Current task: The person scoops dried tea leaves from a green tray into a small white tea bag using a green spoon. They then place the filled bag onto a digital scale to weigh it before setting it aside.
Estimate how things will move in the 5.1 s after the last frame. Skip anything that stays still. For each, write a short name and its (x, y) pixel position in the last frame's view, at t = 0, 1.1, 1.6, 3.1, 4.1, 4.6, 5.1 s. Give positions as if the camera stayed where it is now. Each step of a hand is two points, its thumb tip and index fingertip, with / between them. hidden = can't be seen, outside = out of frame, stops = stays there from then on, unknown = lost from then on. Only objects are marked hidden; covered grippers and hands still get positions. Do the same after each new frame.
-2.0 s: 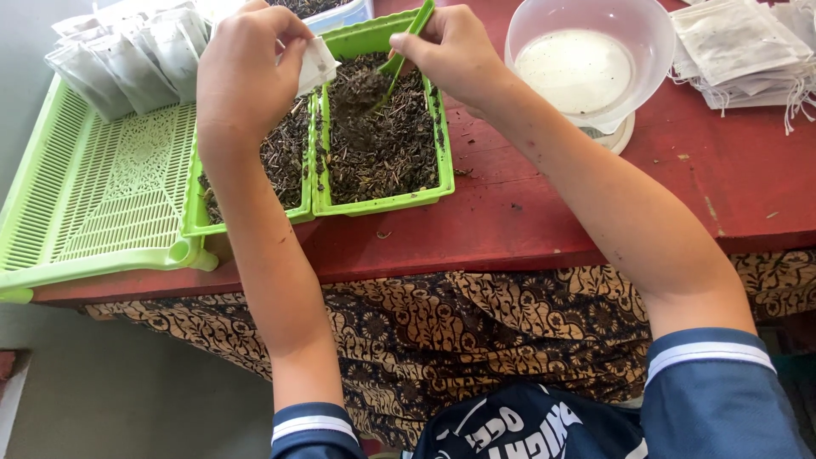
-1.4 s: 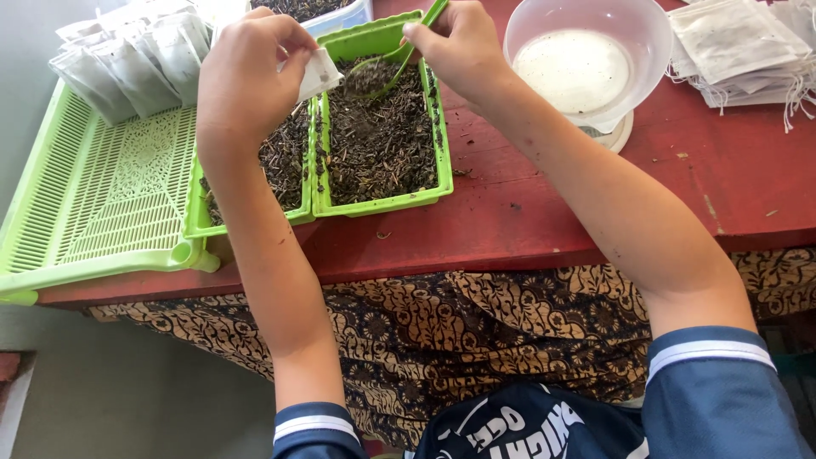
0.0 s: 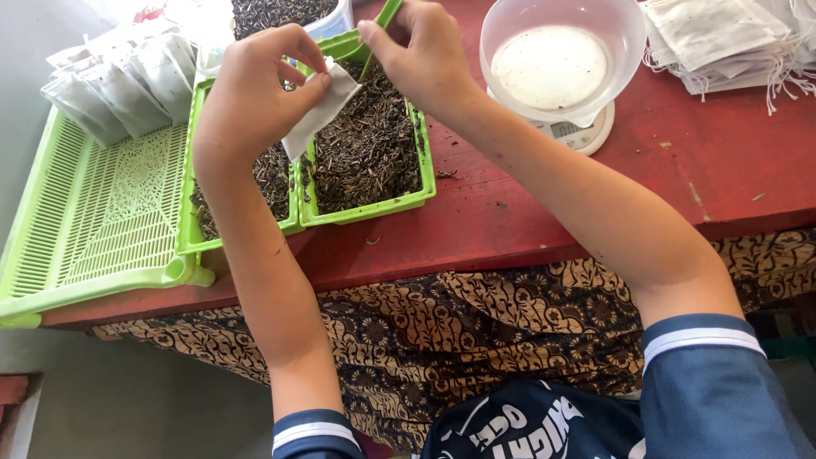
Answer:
green plastic scoop: (366, 51) (328, 25) (330, 22) (348, 15) (373, 71) (369, 72) (378, 55)
small white tea bag: (320, 107) (317, 77) (317, 80) (303, 66) (300, 64) (281, 55) (283, 81)
left hand: (327, 80)/(322, 78) (283, 59)/(282, 48) (285, 57)/(285, 48) (272, 55)/(264, 51) (272, 54)/(265, 50) (244, 23)/(249, 19) (259, 52)/(262, 47)
right hand: (358, 27)/(377, 54) (333, 31)/(330, 13) (344, 16)/(344, 4) (364, 9)/(373, 15) (359, 62)/(369, 71) (359, 47)/(359, 69) (386, 14)/(378, 44)

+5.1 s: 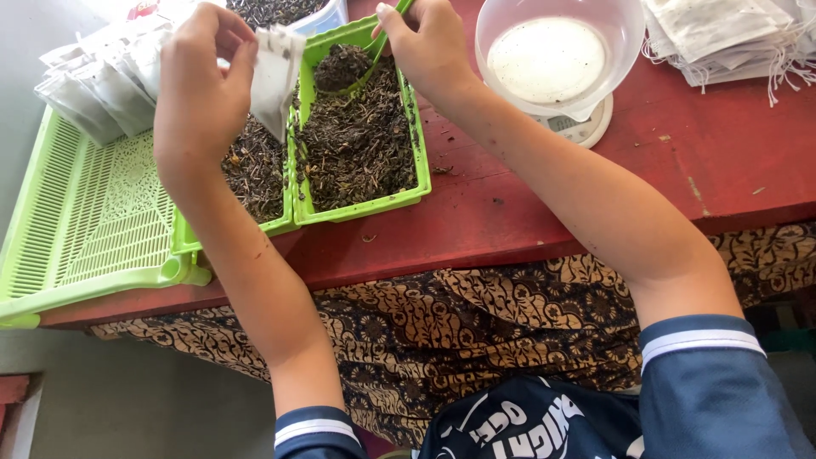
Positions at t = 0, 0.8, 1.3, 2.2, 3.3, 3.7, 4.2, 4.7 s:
green plastic scoop: (372, 51) (376, 54) (377, 37) (356, 51) (363, 42) (360, 43) (345, 42) (339, 43)
small white tea bag: (275, 79) (289, 108) (291, 106) (295, 106) (316, 87) (313, 81) (319, 107) (318, 106)
left hand: (250, 50)/(253, 44) (280, 78)/(285, 74) (286, 80)/(286, 80) (299, 81)/(294, 77) (350, 98)/(318, 26) (340, 94)/(323, 34) (345, 88)/(320, 40) (311, 60)/(305, 59)
right hand: (380, 9)/(372, 39) (385, 10)/(381, 39) (390, 0)/(384, 30) (356, 15)/(355, 39) (367, 5)/(370, 30) (363, 4)/(366, 31) (333, 17)/(366, 49) (325, 29)/(350, 49)

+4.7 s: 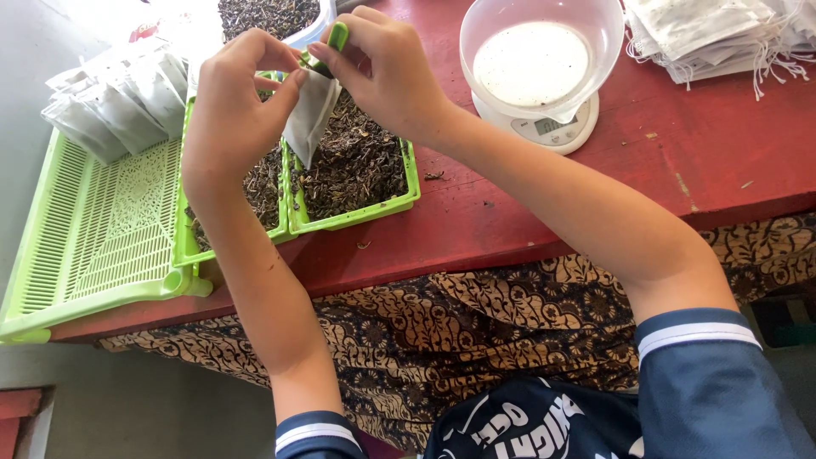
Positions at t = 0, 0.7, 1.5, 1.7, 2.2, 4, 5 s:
green plastic scoop: (328, 54) (307, 43) (298, 21) (300, 22) (336, 34) (345, 30) (342, 31)
small white tea bag: (311, 115) (307, 88) (309, 89) (307, 89) (306, 87) (299, 107) (297, 101)
left hand: (303, 71)/(297, 70) (284, 66)/(275, 65) (282, 65)/(272, 66) (281, 62)/(272, 64) (279, 64)/(274, 59) (276, 62)/(277, 63) (273, 63)/(272, 58)
right hand: (314, 42)/(339, 59) (321, 31)/(320, 27) (329, 19)/(327, 1) (338, 10)/outside (345, 11)/(345, 8) outside/(412, 14) (403, 17)/(397, 18)

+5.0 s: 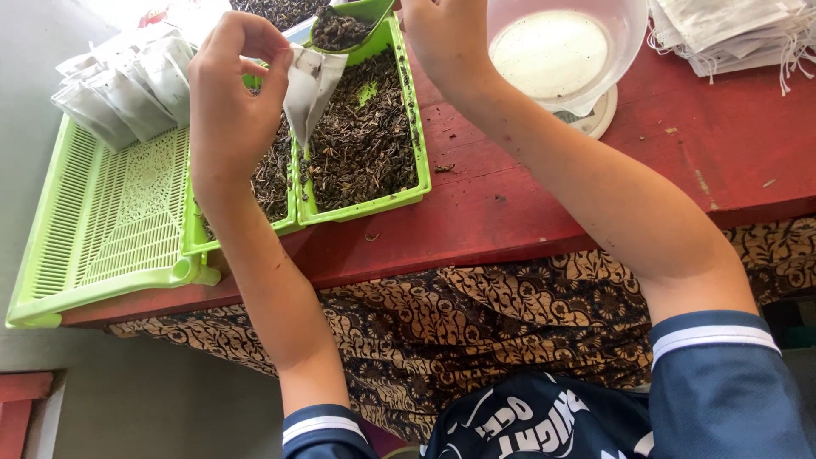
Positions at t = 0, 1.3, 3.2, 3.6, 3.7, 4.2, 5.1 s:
green plastic scoop: (357, 20) (356, 36) (345, 58) (348, 103) stops
small white tea bag: (310, 93) (320, 104) (283, 67) (281, 66) (285, 66) (316, 63) (299, 53)
left hand: (285, 53)/(285, 49) (303, 65)/(305, 54) (239, 29)/(224, 8) (234, 26)/(222, 7) (237, 25)/(224, 0) (253, 17)/(245, 8) (258, 24)/(255, 40)
right hand: (419, 6)/(412, 7) outside/(385, 12) (366, 8)/(385, 38) (334, 63)/(346, 2) (308, 91)/(310, 30) (299, 113)/(293, 50) (318, 37)/(321, 42)

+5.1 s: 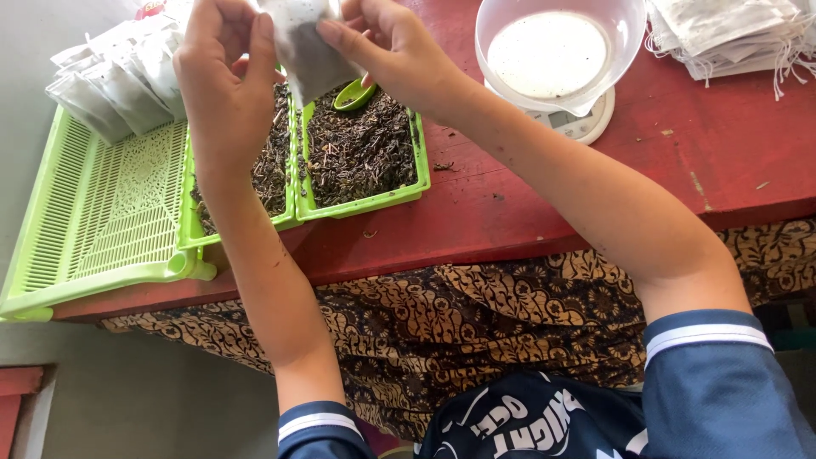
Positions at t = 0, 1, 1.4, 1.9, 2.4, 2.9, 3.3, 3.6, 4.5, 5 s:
small white tea bag: (306, 46) (295, 48) (294, 38) (315, 54) (332, 92) (333, 96) (333, 94) (329, 102) (324, 108) (336, 98)
left hand: (266, 16)/(262, 32) (299, 36)/(286, 47) (289, 24)/(271, 18) (308, 53)/(275, 9) (281, 34)/(268, 29) (294, 48)/(298, 17) (294, 47)/(289, 6) (286, 44)/(281, 4) (286, 43)/(283, 9) (291, 44)/(291, 19)
right hand: (326, 31)/(327, 37) (326, 29)/(318, 27) (311, 67)/(318, 47) (324, 63)/(328, 59) (358, 57)/(348, 61) (328, 62)/(327, 64) (324, 67)/(323, 75) (318, 63)/(320, 77) (334, 58)/(339, 73) (336, 63)/(334, 63)

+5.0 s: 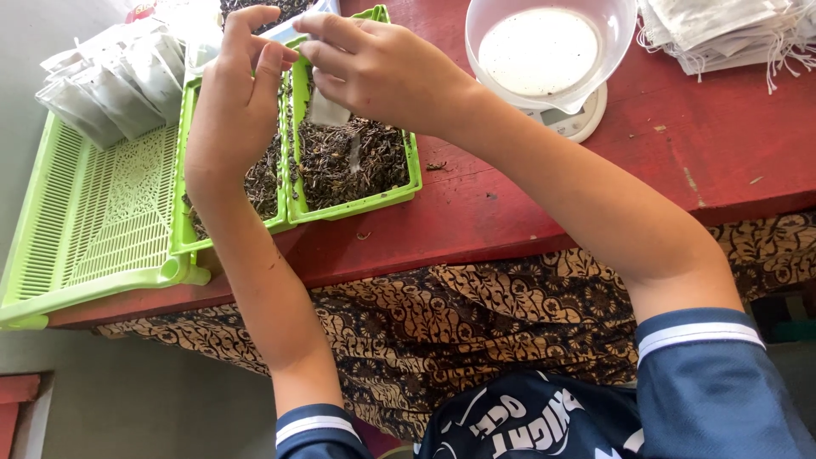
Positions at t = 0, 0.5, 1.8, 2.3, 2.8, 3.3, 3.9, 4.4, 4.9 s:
small white tea bag: (325, 99) (320, 103) (306, 54) (287, 48) (295, 41) (284, 37) (281, 33) (276, 28) (276, 24)
left hand: (277, 45)/(276, 19) (300, 57)/(287, 4) (276, 36)/(262, 9) (245, 23)/outside (238, 14)/outside (278, 40)/(268, 31) (302, 55)/(291, 48) (283, 36)/(281, 64) (279, 41)/(277, 78)
right hand: (324, 63)/(322, 63) (308, 56)/(315, 62) (324, 27)/(326, 36) (321, 53)/(328, 40) (303, 75)/(296, 35) (302, 63)/(301, 40) (304, 60)/(297, 36) (307, 46)/(302, 42) (307, 32)/(295, 26)

